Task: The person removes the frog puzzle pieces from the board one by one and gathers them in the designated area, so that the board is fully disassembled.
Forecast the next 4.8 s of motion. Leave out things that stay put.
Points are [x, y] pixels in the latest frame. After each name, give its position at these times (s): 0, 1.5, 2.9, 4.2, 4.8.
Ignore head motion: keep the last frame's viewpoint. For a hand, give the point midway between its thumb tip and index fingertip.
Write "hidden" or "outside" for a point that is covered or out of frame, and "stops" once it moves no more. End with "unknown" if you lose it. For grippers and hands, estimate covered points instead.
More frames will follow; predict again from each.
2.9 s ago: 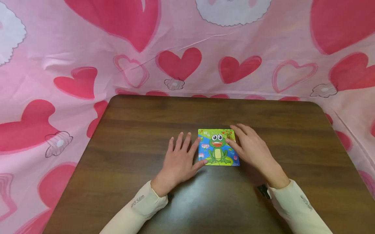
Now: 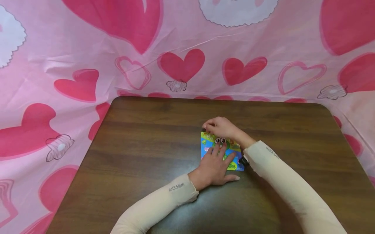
green and blue corner puzzle piece: [207, 137] [208, 140] [231, 131] [258, 136] [258, 137]
right hand: [204, 127] [205, 135] [230, 124] [256, 127] [259, 128]

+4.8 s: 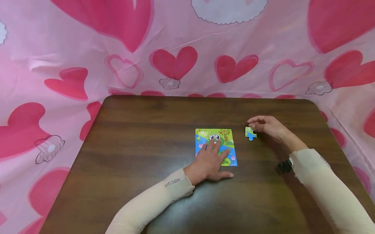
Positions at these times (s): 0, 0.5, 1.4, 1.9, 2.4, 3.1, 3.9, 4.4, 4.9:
right hand: [251, 124] [254, 121] [243, 114] [228, 117] [218, 121] [214, 123] [211, 126] [209, 128] [208, 130]

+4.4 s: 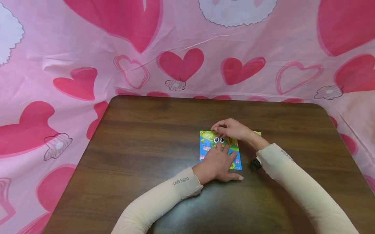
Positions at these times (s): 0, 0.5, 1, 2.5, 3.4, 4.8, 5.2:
frog eyes puzzle piece: [219, 138] [219, 138] [219, 138] [220, 138] [235, 131] [276, 134] [279, 138]
right hand: [214, 130] [214, 132] [213, 128] [218, 130] [233, 123] [275, 125] [278, 128]

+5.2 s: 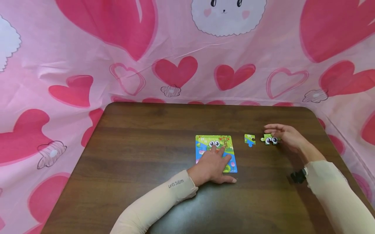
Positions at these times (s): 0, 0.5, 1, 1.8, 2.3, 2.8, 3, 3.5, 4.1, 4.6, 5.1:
right hand: [270, 131] [270, 129] [271, 128] [263, 123] [248, 123] [234, 126] [232, 128] [229, 129] [224, 133] stops

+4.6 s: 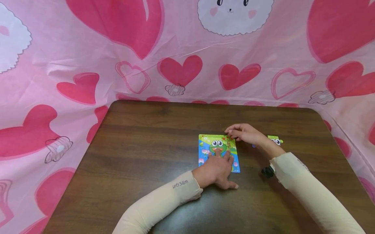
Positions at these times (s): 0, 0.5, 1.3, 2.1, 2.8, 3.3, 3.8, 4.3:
green corner puzzle piece with tree pattern: [229, 141] [229, 141] [229, 141] [228, 142] [229, 142] [232, 137] [246, 134] [262, 134]
right hand: [227, 132] [228, 133] [228, 133] [230, 134] [230, 137] [235, 132] [246, 126] [264, 126]

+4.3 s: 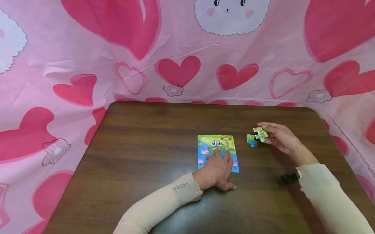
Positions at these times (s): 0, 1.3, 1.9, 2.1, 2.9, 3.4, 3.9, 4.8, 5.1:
green corner puzzle piece with tree pattern: [261, 134] hidden [291, 142] stops
left hand: [235, 174] [235, 174] [235, 175] [234, 175] [234, 175] [234, 178] [235, 180] [237, 182] [237, 182]

